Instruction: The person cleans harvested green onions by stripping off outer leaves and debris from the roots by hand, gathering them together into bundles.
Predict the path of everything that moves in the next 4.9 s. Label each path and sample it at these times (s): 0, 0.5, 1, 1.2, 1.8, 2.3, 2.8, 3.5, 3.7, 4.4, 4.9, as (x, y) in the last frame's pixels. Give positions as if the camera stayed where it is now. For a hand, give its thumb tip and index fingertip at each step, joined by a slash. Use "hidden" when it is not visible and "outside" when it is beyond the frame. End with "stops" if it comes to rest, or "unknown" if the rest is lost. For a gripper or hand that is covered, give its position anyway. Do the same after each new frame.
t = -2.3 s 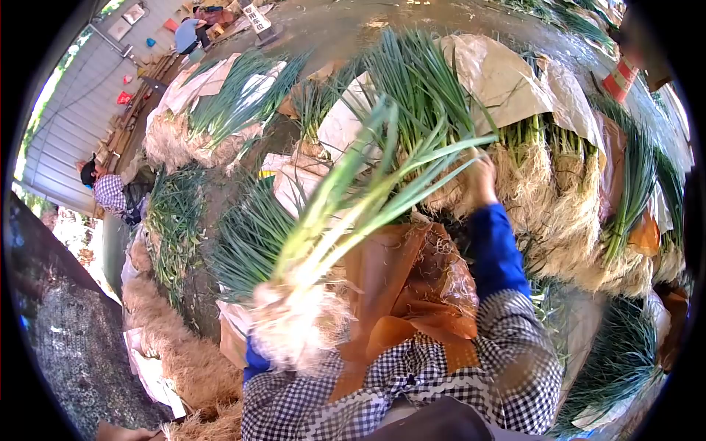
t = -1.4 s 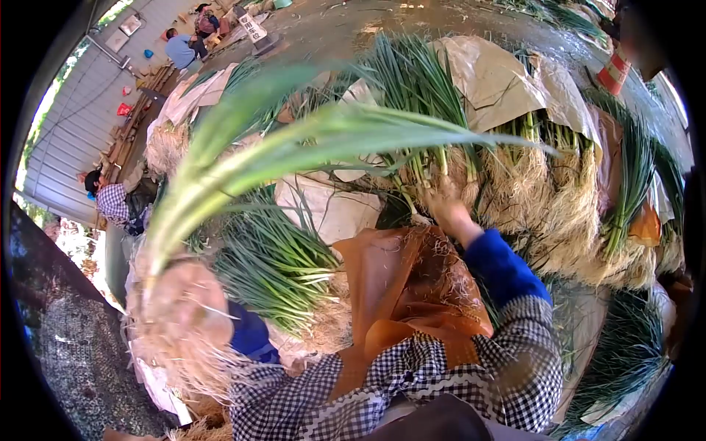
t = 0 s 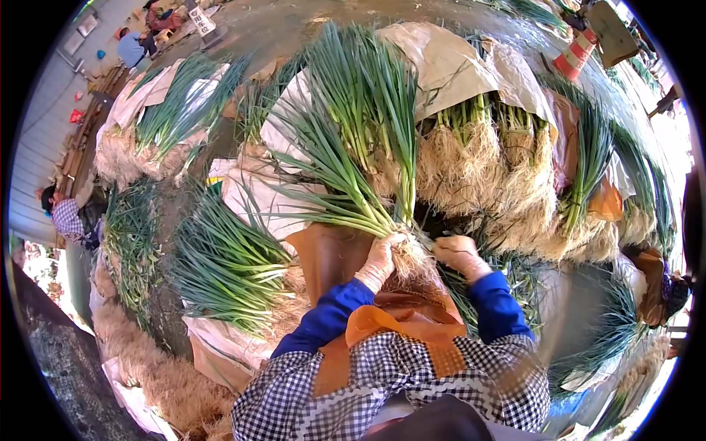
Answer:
left hand: (399, 235)/(404, 230) (403, 239)/(407, 231) (405, 244)/(418, 236) (400, 245)/(415, 236) (410, 242)/(412, 233) (392, 228)/(397, 220) (388, 233)/(395, 224) (387, 234)/(389, 223) (386, 230)/(393, 223) (380, 229)/(386, 221) (391, 233)/(393, 221)
right hand: (431, 244)/(435, 246) (407, 191)/(405, 192) (420, 188)/(409, 198) (430, 191)/(412, 203) (415, 180)/(427, 182) (479, 263)/(483, 267) (424, 250)/(433, 262) (438, 266)/(439, 267) (432, 215)/(432, 206) (391, 222)/(397, 219) (405, 221)/(417, 226)

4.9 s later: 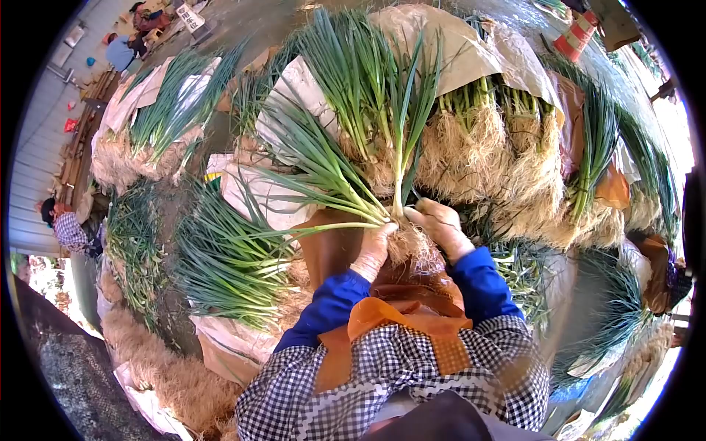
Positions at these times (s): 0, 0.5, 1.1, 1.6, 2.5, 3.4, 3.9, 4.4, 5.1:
large bunch of green onions: (357, 187) (353, 184) (309, 167) (320, 171) (357, 198) (358, 193) (349, 189) (349, 185) (353, 192)
left hand: (394, 224)/(396, 212) (381, 221)/(388, 211) (321, 192)/(324, 175) (355, 204)/(365, 187) (395, 235)/(398, 227) (390, 230)/(401, 220) (369, 224)/(382, 213) (366, 221)/(377, 210) (379, 230)/(386, 218)
right hand: (408, 212)/(420, 216) (421, 259)/(424, 252) (438, 238)/(449, 236) (388, 142)/(393, 149) (471, 252)/(475, 244) (462, 222)/(467, 216) (436, 231)/(435, 233) (391, 194)/(379, 196) (426, 254)/(436, 255)

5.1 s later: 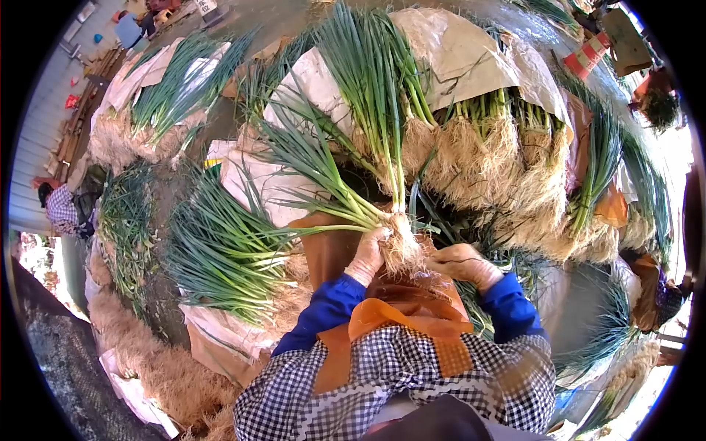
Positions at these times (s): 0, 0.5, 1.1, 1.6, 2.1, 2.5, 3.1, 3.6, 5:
large bunch of green onions: (362, 190) (364, 191) (364, 189) (359, 185) (361, 192) (358, 193) (357, 197) (354, 198) (119, 242)
left hand: (386, 230)/(393, 219) (398, 236)/(400, 223) (385, 236)/(398, 223) (378, 226)/(392, 211) (386, 233)/(394, 220) (371, 242)/(384, 228) (374, 256)/(391, 236) (371, 255)/(380, 242) (36, 292)/(36, 263)
right hand: (432, 257)/(441, 259) (397, 205)/(405, 208) (404, 181)/(397, 178) (451, 240)/(450, 244) (399, 224)/(402, 224) (396, 199)/(391, 203) (396, 205)/(382, 212) (384, 203)/(395, 199) (344, 183)/(345, 182)

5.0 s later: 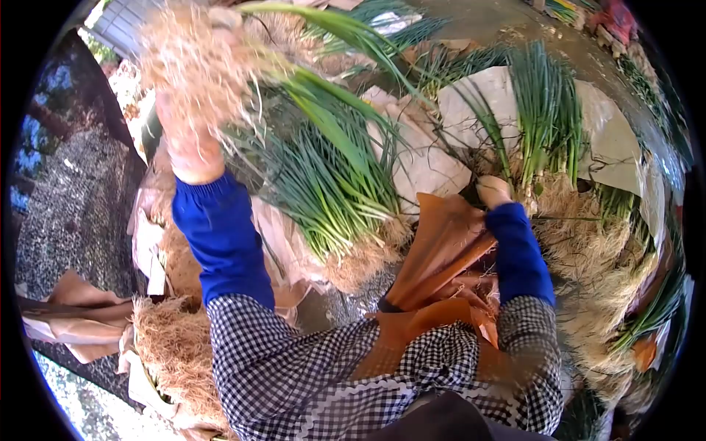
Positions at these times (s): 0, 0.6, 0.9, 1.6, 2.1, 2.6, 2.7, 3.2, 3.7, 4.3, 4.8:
large bunch of green onions: (289, 88) (329, 162) (341, 164) hidden hidden hidden hidden hidden hidden hidden hidden
small bunch of green onions: hidden (530, 153) (531, 140) (526, 177) (519, 169) (511, 164) (505, 154) (480, 168) (463, 182) stops
left hand: (192, 35)/(213, 19) (344, 198)/(352, 196) (350, 226)/(346, 223) (511, 253)/(510, 248) (499, 229)/(504, 240) (486, 215)/(499, 227) (482, 200)/(494, 214) (486, 220)/(482, 217) (484, 241)/(480, 234) (487, 249)/(483, 232) (483, 242)/(481, 229)
right hand: (480, 189)/(480, 189) (538, 232)/(539, 229) (516, 176)/(529, 181) (517, 217)/(513, 224) (529, 293)/(535, 293) (502, 285)/(502, 282) (523, 270)/(527, 270) (501, 225)/(490, 227) (474, 207)/(484, 208) (479, 220)/(486, 224) (500, 238)/(500, 250)

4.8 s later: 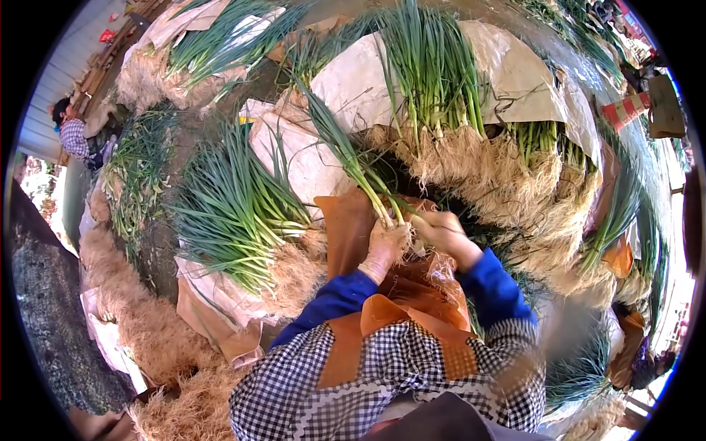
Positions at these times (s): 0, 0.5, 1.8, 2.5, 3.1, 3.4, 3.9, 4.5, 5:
small bunch of green onions: (364, 179) (373, 186) (291, 190) (135, 55) (376, 171) (375, 175) (368, 175) (371, 162) (427, 178)
left hand: (404, 226)/(398, 213) (394, 263)/(393, 258) (213, 277)/(225, 234) (102, 117)/(117, 96) (416, 211)/(416, 206) (415, 222)/(415, 216) (402, 215)/(408, 210) (405, 201)/(409, 191) (447, 223)/(450, 216)
right hand: (419, 221)/(424, 231) (397, 199)/(395, 200) (451, 205)/(447, 187) (476, 279)/(477, 277) (416, 201)/(415, 200) (412, 158)/(407, 167) (447, 213)/(446, 221) (475, 142)/(479, 143) (467, 193)/(460, 197)

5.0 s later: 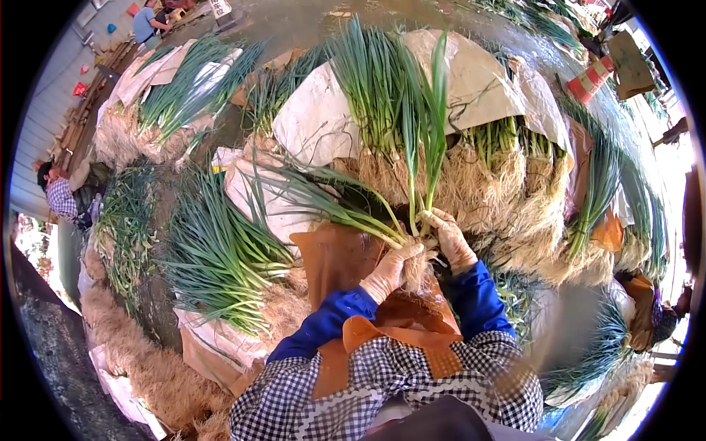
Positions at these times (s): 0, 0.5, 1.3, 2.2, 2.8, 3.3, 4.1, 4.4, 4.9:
small bunch of green onions: (386, 204) (383, 210) (373, 208) (389, 217) (384, 208) (380, 204) (370, 202) (355, 199) (360, 205)
left hand: (414, 243)/(417, 235) (406, 241)/(409, 239) (395, 242)/(400, 242) (401, 243)/(407, 241) (393, 236)/(400, 238) (388, 237)/(398, 240) (383, 234)/(390, 234) (373, 227)/(376, 228) (378, 238)/(386, 233)
right hand: (426, 212)/(420, 216) (427, 201)/(417, 208) (402, 239)/(402, 240) (417, 217)/(427, 229) (409, 233)/(413, 227) (414, 204)/(402, 207) (406, 234)/(406, 226) (421, 277)/(427, 273) (420, 261)/(416, 266)

